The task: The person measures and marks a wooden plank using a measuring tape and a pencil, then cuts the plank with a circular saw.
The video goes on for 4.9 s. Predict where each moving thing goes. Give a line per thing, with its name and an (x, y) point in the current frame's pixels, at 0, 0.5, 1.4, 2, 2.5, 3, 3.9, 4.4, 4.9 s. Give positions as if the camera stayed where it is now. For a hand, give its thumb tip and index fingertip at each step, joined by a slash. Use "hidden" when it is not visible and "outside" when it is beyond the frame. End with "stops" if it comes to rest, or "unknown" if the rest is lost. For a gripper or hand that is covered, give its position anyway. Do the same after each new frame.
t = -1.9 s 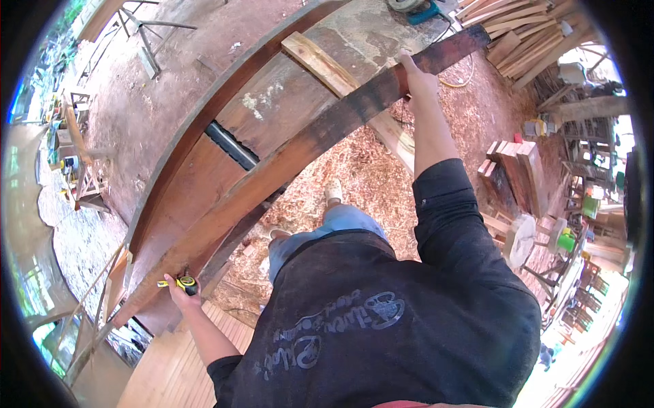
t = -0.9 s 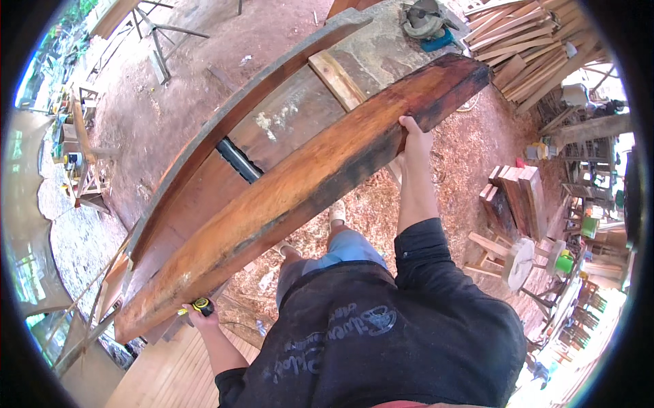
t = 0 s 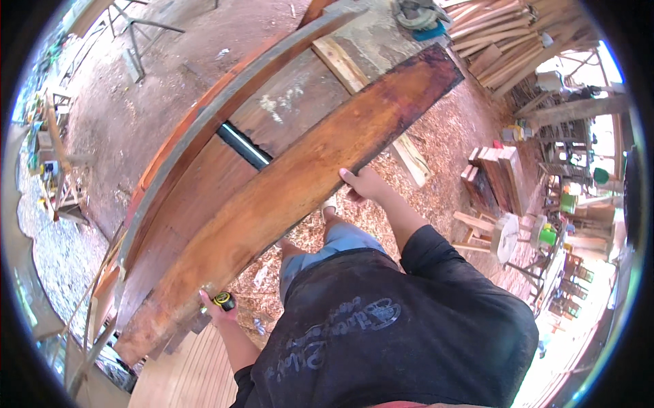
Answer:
long reddish-brown wooden plank: (284, 194) (270, 176) (222, 207) stops
yellow and black tape measure: (224, 301) (268, 290) (268, 254) (254, 257) (228, 272) (215, 276) (221, 255) (209, 254) (209, 250)
left hand: (196, 290)/(211, 285) (264, 265)/(272, 272) (267, 242)/(269, 243) (170, 291)/(173, 287) (145, 321)/(151, 315) (144, 322)/(150, 321) (221, 271)/(204, 257) (219, 268)/(201, 255) (223, 260)/(199, 249)
right hand: (339, 168)/(348, 187) (323, 178)/(344, 192) (377, 113)/(372, 99) (266, 259)/(245, 241) (248, 260)/(234, 245) (238, 262)/(221, 245) (186, 276)/(177, 256) unknown

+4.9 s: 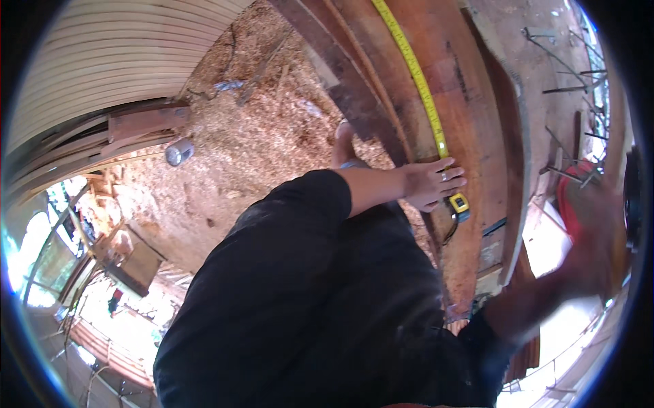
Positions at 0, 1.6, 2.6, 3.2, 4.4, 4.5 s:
yellow and black tape measure: (459, 206) (447, 202) (461, 284) (461, 286) (455, 280) (464, 281)
yellow pencil: hidden (467, 190) hidden (470, 245) (478, 268) (476, 278)
left hand: (437, 200)/(460, 184) (428, 198)/(446, 181) (444, 283)/(461, 274) stops
right hand: (608, 204)/(602, 186) (439, 204)/(459, 188) (461, 288)/(474, 285) (470, 244)/(467, 238) (477, 264)/(482, 258) (465, 278)/(475, 272)

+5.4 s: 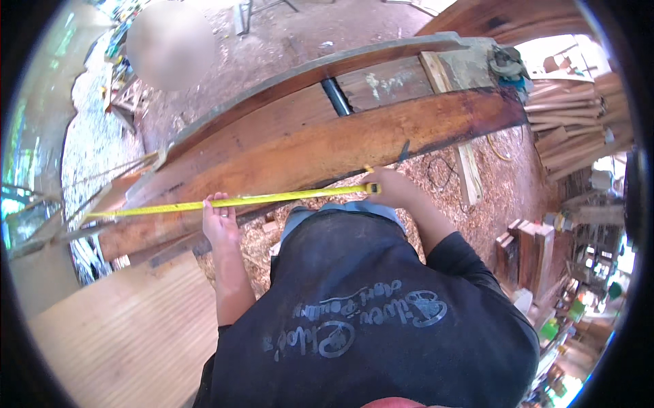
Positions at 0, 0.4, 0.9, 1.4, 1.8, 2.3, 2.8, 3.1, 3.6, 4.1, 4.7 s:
yellow and black tape measure: (373, 189) (313, 192) (313, 201) (284, 186) (243, 178) (245, 177) (244, 176) (247, 178) (249, 177) (229, 188) (229, 187)
yellow pencil: (369, 169) (318, 171) (390, 146) (405, 109) (412, 106) (412, 107) (407, 106) (409, 107) (414, 101) (514, 111) (511, 106)
left hand: (204, 197)/(210, 191) (280, 160)/(295, 164) (326, 177)/(322, 187) (298, 161)/(291, 169) (252, 169)/(245, 177) (255, 168)/(247, 176) (255, 166)/(245, 177) (257, 166)/(247, 178) (249, 167)/(239, 175) (240, 170)/(230, 179) (239, 172)/(230, 180)
right hand: (371, 194)/(363, 180) (307, 203)/(306, 179) (382, 170)/(378, 153) (400, 125)/(400, 123) (404, 122)/(408, 119) (406, 123)/(410, 120) (399, 121)/(404, 119) (401, 123)/(405, 121) (404, 119)/(407, 113) (516, 104)/(510, 105) (510, 97)/(506, 102)

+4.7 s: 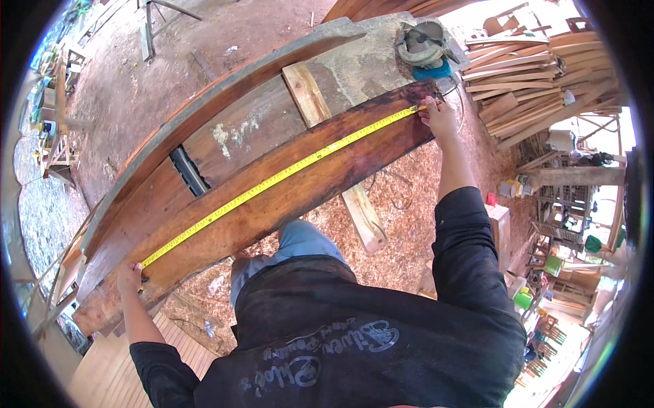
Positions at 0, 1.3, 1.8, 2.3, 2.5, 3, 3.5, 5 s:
yellow and black tape measure: (137, 275) (138, 278) (201, 301) (194, 292) (182, 282) (144, 273) (146, 266) (299, 167)
yellow pencil: (430, 104) hidden hidden hidden hidden (310, 151) (311, 150) (321, 140)
left hand: (139, 261)/(136, 267) (141, 259)/(138, 267) (203, 281)/(205, 288) (199, 266)/(198, 272) (187, 255)/(187, 262) (151, 251)/(148, 255) (154, 244)/(151, 252) (162, 249)/(161, 252)
right hand: (427, 93)/(422, 99) (431, 153)/(431, 156) (304, 256)/(309, 255) (253, 226)/(255, 234) (279, 175)/(284, 184) (301, 148)/(318, 149) (305, 148)/(321, 144) (309, 137)/(327, 131)

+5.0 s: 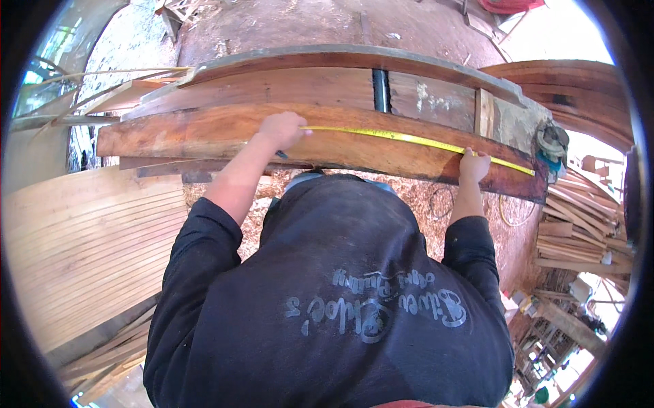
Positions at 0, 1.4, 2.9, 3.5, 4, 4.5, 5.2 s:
yellow and black tape measure: (470, 156) (458, 162) (459, 171) (347, 138) (335, 140) (336, 141) (351, 122)
yellow pencil: (473, 153) (455, 145) (462, 153) (343, 123) (334, 124) (340, 126) (342, 103)
left hand: (310, 125)/(298, 127) (295, 122)/(297, 125) (228, 113)/(230, 115) (203, 122)/(205, 125) (214, 125)/(212, 132) (216, 125)/(214, 135) (220, 133)/(215, 139)
right hand: (469, 145)/(479, 151) (459, 164)/(456, 149) (461, 169)/(460, 152) (351, 140)/(346, 127) (345, 142)/(339, 129) (349, 145)/(343, 130) (352, 126)/(344, 110)

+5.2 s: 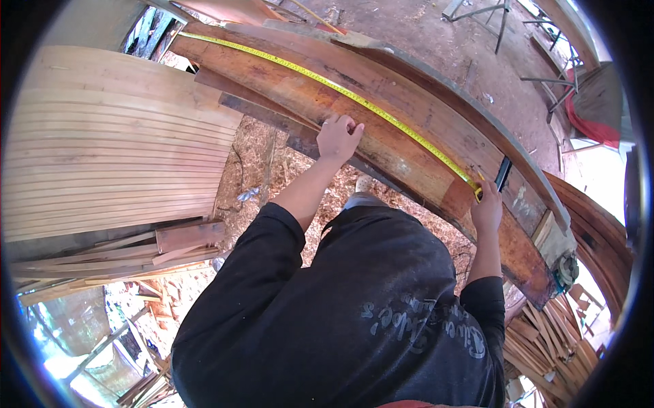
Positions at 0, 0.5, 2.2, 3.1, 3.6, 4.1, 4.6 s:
yellow and black tape measure: (478, 194) (474, 196) (530, 286) (555, 288) (547, 300) (530, 309) (528, 310)
yellow pencil: (480, 174) (474, 176) (529, 273) hidden hidden hidden hidden
left hand: (361, 125)/(351, 126) (352, 119)/(341, 108) (315, 100)/(295, 82) (286, 96)/(288, 75) (294, 92)/(298, 70) (303, 96)/(307, 74) (318, 103)/(322, 82)
right hand: (477, 196)/(480, 181) (473, 198)/(475, 183) (528, 287)/(529, 274) (546, 288)/(554, 275) (541, 303)/(544, 296) (521, 310)/(523, 307) (520, 309)/(522, 306)

